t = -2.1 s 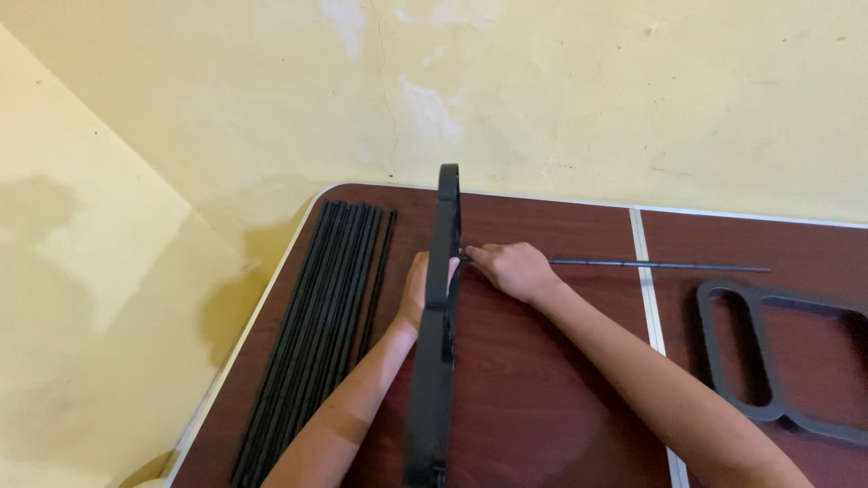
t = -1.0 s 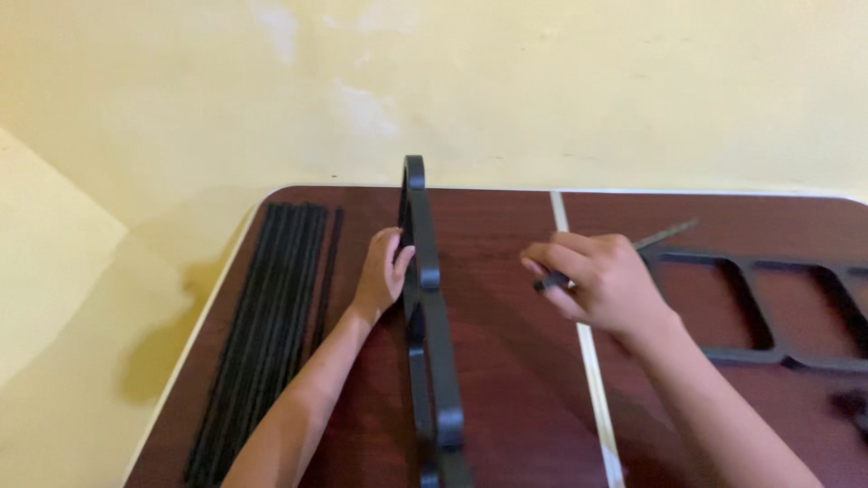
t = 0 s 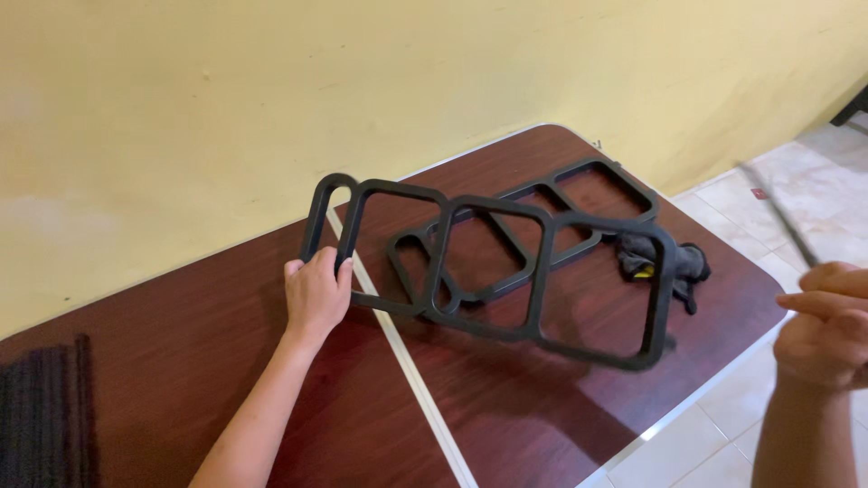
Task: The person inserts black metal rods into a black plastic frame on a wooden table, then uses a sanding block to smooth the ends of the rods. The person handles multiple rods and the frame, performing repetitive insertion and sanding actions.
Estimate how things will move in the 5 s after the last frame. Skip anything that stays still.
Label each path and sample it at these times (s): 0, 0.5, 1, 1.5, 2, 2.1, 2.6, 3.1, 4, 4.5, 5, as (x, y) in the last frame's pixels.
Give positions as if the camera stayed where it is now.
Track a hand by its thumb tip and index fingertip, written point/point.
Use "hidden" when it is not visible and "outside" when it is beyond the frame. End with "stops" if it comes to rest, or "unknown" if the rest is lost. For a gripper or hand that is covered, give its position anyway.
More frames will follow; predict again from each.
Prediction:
black plastic frame: (475, 268) (533, 226) (527, 219) (520, 212) (502, 214) (498, 211) (482, 206) (305, 355) stops
black plastic frame: (522, 233) (522, 233) (524, 237) (517, 229) (499, 228) (495, 225) (484, 218) (496, 229) stops
black metal rod: (797, 241) (729, 269) (719, 239) (703, 238) (674, 225) (669, 216) (654, 213) (501, 196) outside outside outside
bunch of black metal rods: (43, 423) (43, 423) (43, 423) (43, 423) (43, 423) (43, 423) (43, 423) (43, 423) (43, 423) outside outside
left hand: (350, 259)/(341, 267) (415, 247)/(403, 259) (477, 294)/(434, 250) (451, 303)/(441, 261) (425, 293)/(414, 256) (428, 291)/(414, 253) (419, 294)/(409, 259) (369, 302)/(388, 294) outside outside outside
right hand: (845, 304)/(790, 298) (592, 288)/(587, 250) (597, 249)/(585, 232) (588, 241)/(573, 228) (563, 242)/(552, 225) (559, 238)/(548, 221) (545, 227)/(531, 196) (402, 332)/(399, 300) outside outside outside

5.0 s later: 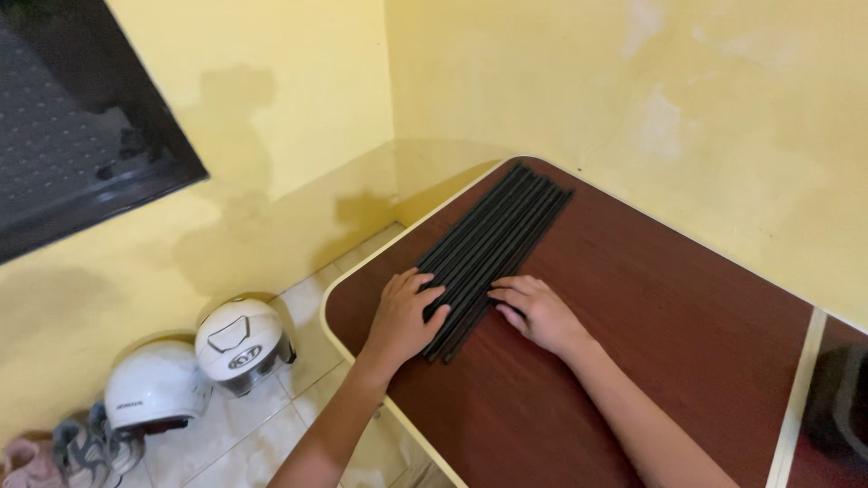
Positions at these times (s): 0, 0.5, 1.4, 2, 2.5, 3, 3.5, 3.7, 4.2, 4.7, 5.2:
black plastic frame: (844, 400) (844, 400) (844, 400) (844, 400) (844, 400) outside outside stops
black metal rod: (513, 271) (513, 274) (510, 280) (517, 294) stops
left hand: (446, 307)/(440, 288) (428, 295)/(423, 280) (422, 290)/(429, 272) (426, 298)/(419, 271) (648, 438)/(656, 392) (697, 458)/(706, 412) (714, 456)/(722, 426) outside outside outside outside/(739, 471)
right hand: (502, 311)/(492, 296) (505, 311)/(494, 296) (502, 323)/(489, 303) (639, 421)/(627, 381) outside outside outside outside outside outside outside/(767, 480)

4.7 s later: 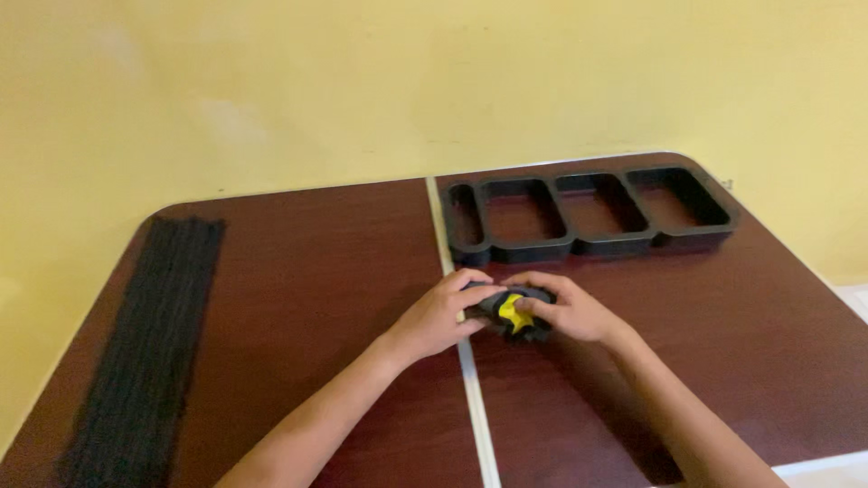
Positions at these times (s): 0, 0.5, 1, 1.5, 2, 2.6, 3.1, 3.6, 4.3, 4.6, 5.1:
black metal rod: (197, 346) (197, 346) (197, 346) (165, 349) (183, 339) (209, 336) (257, 334) (274, 335) (307, 353) (321, 334) (317, 319)
gray and yellow cloth: (513, 309) (394, 357) (392, 360) (386, 345) (382, 341) (381, 334) (415, 289) (416, 280) (447, 314) (450, 319) (462, 289)
left hand: (492, 326)/(500, 289) (406, 347)/(400, 338) (406, 351)/(398, 330) (183, 345)/(180, 334) (193, 342)/(199, 346) (205, 343)/(215, 308) (261, 354)/(270, 310) (273, 347)/(281, 313) (343, 345)/(349, 327) (393, 326)/(394, 290) (455, 305)/(455, 290)
right hand: (517, 306)/(504, 287) (420, 372)/(409, 329) (424, 374)/(418, 333) (414, 362)/(414, 327) (410, 359)/(415, 334) (409, 352)/(409, 327) (441, 313)/(416, 275) (433, 299)/(418, 279) (448, 298)/(439, 285) (462, 344)/(458, 304) (478, 305)/(480, 285)

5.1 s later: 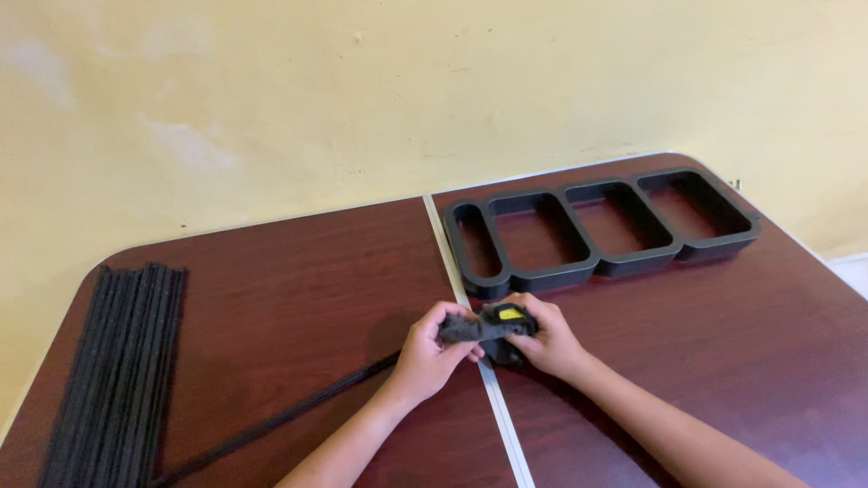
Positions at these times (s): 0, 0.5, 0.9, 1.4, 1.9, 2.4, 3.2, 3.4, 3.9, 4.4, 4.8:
gray and yellow cloth: (491, 328) (499, 342) (497, 327) (495, 340) (502, 358) (466, 328) (473, 324) (474, 332) (486, 355) (519, 351) (556, 325)
left hand: (478, 339)/(475, 322) (479, 356)/(484, 309) (487, 339)/(479, 301) (472, 334)/(480, 329) (467, 351)/(492, 297) (464, 313)/(451, 311) (453, 306)/(450, 291) (459, 311)/(461, 295) (458, 315)/(468, 297) (461, 316)/(477, 300) (427, 344)/(428, 325)
right hand: (500, 333)/(500, 312) (505, 330)/(490, 324) (508, 339)/(510, 317) (514, 337)/(507, 332) (501, 350)/(500, 343) (487, 354)/(498, 322) (521, 315)/(510, 303) (503, 319)/(495, 306) (489, 338)/(471, 338) (500, 310)/(490, 328) (557, 312)/(547, 292)

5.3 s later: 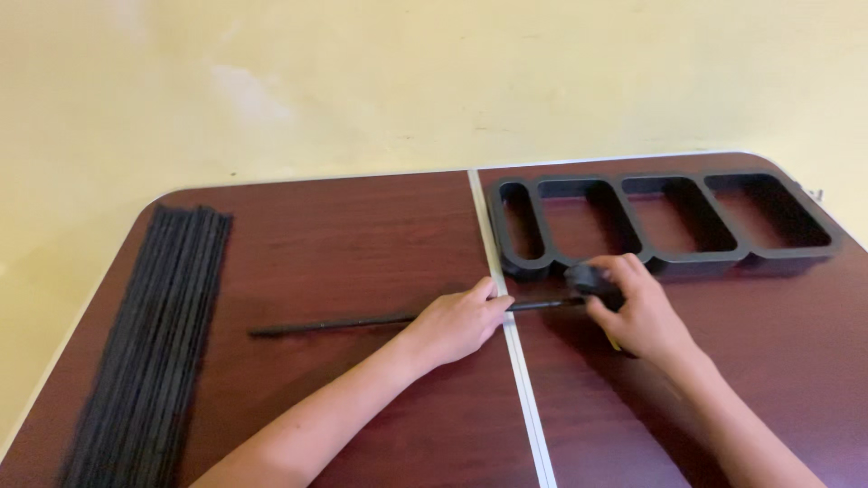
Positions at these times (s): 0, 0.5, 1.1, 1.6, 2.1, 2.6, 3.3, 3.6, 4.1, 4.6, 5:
black metal rod: (420, 317) (407, 310) (405, 311) (400, 304) (402, 306) (446, 297) (431, 304) (439, 307) (425, 310) stops
gray and yellow cloth: (597, 291) (547, 303) (565, 295) (581, 292) (567, 291) (570, 268) (615, 277) (587, 292) (649, 289) (614, 278) (586, 282)
left hand: (501, 319)/(509, 300) (494, 311)/(513, 294) (493, 312)/(524, 302) (495, 311)/(522, 303) (498, 308)/(523, 295) (521, 285)/(540, 260) (525, 285)/(534, 274) (529, 288)/(537, 287) (519, 285)/(519, 282) (523, 290)/(528, 279) (518, 290)/(528, 273)
right hand: (591, 298)/(591, 263) (546, 318)/(551, 283) (566, 312)/(568, 279) (582, 308)/(587, 276) (574, 309)/(571, 278) (572, 299)/(572, 265) (609, 291)/(612, 276) (576, 313)/(581, 294) (640, 296)/(664, 271) (608, 292)/(616, 265) (589, 299)/(587, 273)

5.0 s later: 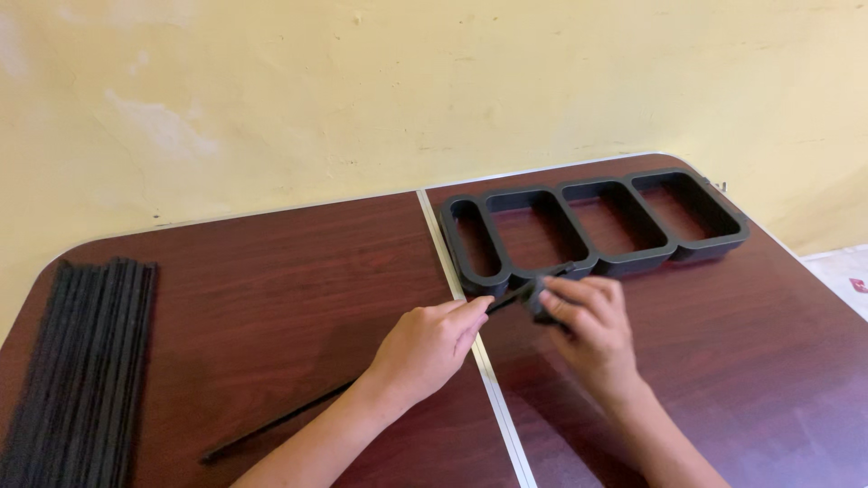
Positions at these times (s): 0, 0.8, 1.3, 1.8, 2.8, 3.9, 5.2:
black metal rod: (393, 361) (386, 361) (387, 362) (391, 355) (384, 361) (386, 363) (357, 348)
gray and yellow cloth: (545, 302) (555, 305) (563, 301) (567, 301) (531, 303) (534, 309) (560, 333)
left hand: (483, 321)/(490, 302) (478, 321)/(484, 301) (477, 322)/(485, 300) (481, 323)/(492, 295) (480, 328)/(490, 307) (482, 328)/(484, 317) (462, 337)/(466, 331)
right hand: (549, 318)/(547, 295) (555, 320)/(553, 288) (563, 312)/(561, 277) (562, 308)/(564, 276) (530, 320)/(529, 283) (537, 325)/(526, 297) (546, 325)/(543, 295)

